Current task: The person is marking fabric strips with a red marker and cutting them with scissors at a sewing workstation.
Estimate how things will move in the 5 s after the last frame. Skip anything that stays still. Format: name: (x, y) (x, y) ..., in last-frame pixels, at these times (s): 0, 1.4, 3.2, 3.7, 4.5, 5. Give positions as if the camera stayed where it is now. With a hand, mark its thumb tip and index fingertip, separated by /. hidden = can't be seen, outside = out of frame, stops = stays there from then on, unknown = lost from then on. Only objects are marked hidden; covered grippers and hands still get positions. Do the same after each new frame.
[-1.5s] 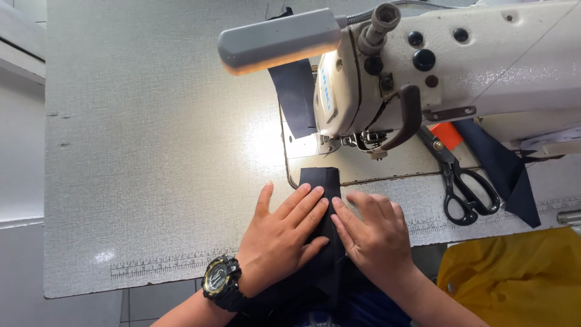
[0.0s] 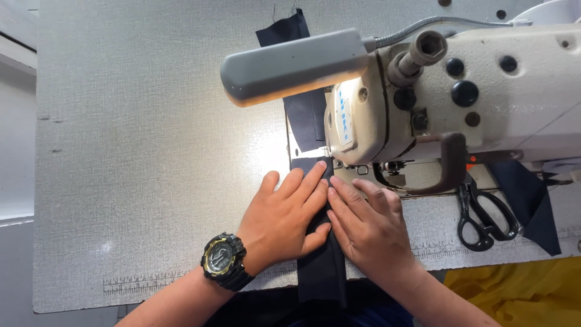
dark navy fabric strip: (318, 229) (321, 216) (314, 188) (314, 188) (314, 213) (311, 216)
left hand: (329, 223)/(325, 183) (328, 215)/(326, 183) (214, 294)/(209, 265) unknown
right hand: (331, 210)/(329, 191) (334, 206)/(331, 189) (293, 276)/(294, 253) (286, 276)/(277, 270) (329, 269)/(331, 265) (343, 240)/(329, 216)

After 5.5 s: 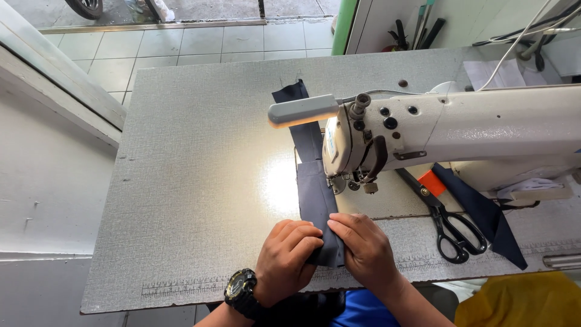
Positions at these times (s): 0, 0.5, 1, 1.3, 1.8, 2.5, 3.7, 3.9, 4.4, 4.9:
dark navy fabric strip: (319, 213) (320, 207) (323, 210) (323, 209) (318, 207) (320, 200) (315, 188) stops
dark navy fabric strip: (303, 127) (303, 127) (303, 127) (303, 127) (303, 127) (303, 127) (292, 97) stops
left hand: (313, 253)/(319, 245) (326, 211)/(323, 221) (325, 220)/(328, 223) (324, 222)/(326, 227) (317, 229)/(317, 237) (330, 223)/(327, 205) (313, 226)/(328, 215) (313, 229)/(326, 217) (321, 220)/(322, 220) (321, 223)/(319, 227)
right hand: (342, 231)/(330, 225) (345, 238)/(336, 225) (341, 220)/(335, 216) (341, 221)/(334, 218) (338, 234)/(332, 227) (340, 238)/(332, 231) (336, 212)/(332, 209) (337, 216)/(332, 211) (335, 217)/(331, 215) (340, 220)/(332, 215)

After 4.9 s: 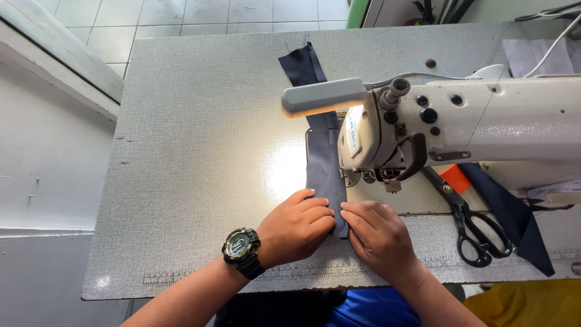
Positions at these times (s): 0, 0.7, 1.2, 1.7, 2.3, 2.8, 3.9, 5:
dark navy fabric strip: (326, 181) (320, 178) (323, 175) (324, 174) (320, 155) (323, 155) (317, 131) (195, 143)
dark navy fabric strip: (309, 80) (309, 80) (309, 80) (309, 80) (303, 62) (307, 62) (291, 47) (187, 88)
left hand: (330, 222)/(327, 225) (332, 228)/(326, 226) (332, 210)/(334, 199) (334, 215)/(333, 211) (336, 206)/(339, 189) (337, 207)/(344, 194) (328, 160)/(339, 129) (240, 161)/(214, 137)
right hand: (351, 219)/(342, 213) (345, 216)/(337, 210) (342, 227)/(337, 221) (341, 228)/(340, 222) (351, 201)/(345, 199) (346, 206)/(344, 202) (444, 219)/(441, 203) (541, 223)/(534, 205)

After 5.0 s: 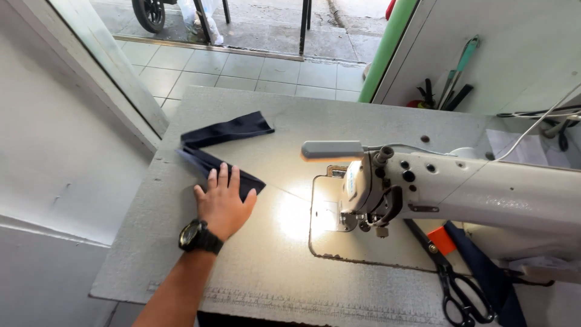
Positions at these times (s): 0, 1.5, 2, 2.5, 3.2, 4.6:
dark navy fabric strip: (222, 173) (263, 269) (262, 270) (264, 272) (264, 281) (284, 246)
dark navy fabric strip: (228, 130) (209, 216) (209, 216) (209, 216) (209, 216) (186, 245)
black tailor scissors: (442, 266) hidden hidden outside (313, 321) (310, 319)
left hand: (256, 194)/(238, 170) (277, 294)/(270, 251) (276, 295)/(270, 253) (277, 298)/(270, 256) (276, 308)/(271, 263) (220, 282)/(224, 265)

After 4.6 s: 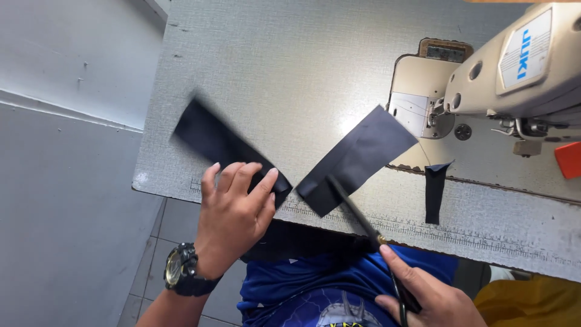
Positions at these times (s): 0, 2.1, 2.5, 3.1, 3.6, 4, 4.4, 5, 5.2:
dark navy fabric strip: (227, 148) (228, 169) (226, 172) (223, 171) (225, 173) (226, 176) (226, 180) (204, 150) (195, 131)
black tailor scissors: (379, 242) (339, 276) (327, 235) (319, 228) (323, 228) (324, 231) (322, 224) (324, 225) (343, 216)
left hand: (272, 192)/(276, 174) (257, 203)/(244, 183) (254, 206)/(243, 186) (253, 206)/(243, 187) (254, 210)/(245, 190) (255, 213)/(246, 193) (252, 218)/(242, 197) (204, 171)/(194, 152) (198, 160)/(180, 130)
right hand: (379, 305)/(383, 246) outside/(352, 287) (328, 294)/(336, 238) (315, 283)/(325, 230) (324, 286)/(331, 233) (323, 292)/(332, 238) (320, 276)/(325, 227) (321, 279)/(330, 228) (337, 280)/(348, 226)

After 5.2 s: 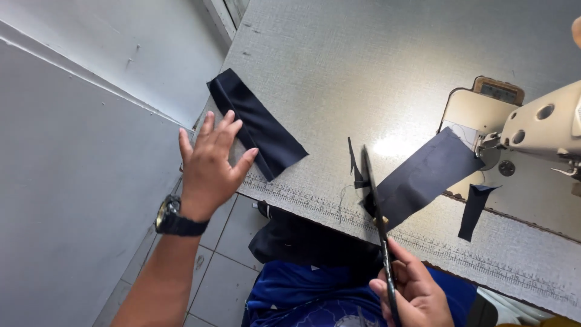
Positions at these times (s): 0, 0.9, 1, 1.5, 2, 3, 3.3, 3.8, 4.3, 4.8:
dark navy fabric strip: (257, 125) (336, 139) (336, 139) (336, 139) (336, 139) (316, 139) (313, 138) (311, 129) (322, 133) (319, 139)
black tailor scissors: (382, 229) (557, 242) (547, 224) stops
red square marking chalk: hidden outside outside outside (528, 240) (322, 118) (315, 111) (317, 132) (344, 208) (335, 140)
left hand: (255, 153)/(241, 123) (330, 175)/(320, 127) (327, 169)/(317, 128) (321, 159)/(312, 129) (327, 165)/(314, 125) (321, 166)/(305, 127) (319, 165)/(304, 125) (318, 163)/(303, 125) (319, 163)/(303, 126) (323, 178)/(310, 137)
right hand: (371, 291)/(386, 240) (537, 293)/(546, 263) (571, 254)/(571, 238) outside (511, 240)/(512, 237) (325, 125)/(327, 116) (316, 116)/(322, 102) (318, 141)/(321, 118) (344, 220)/(342, 194) (338, 153)/(344, 131)

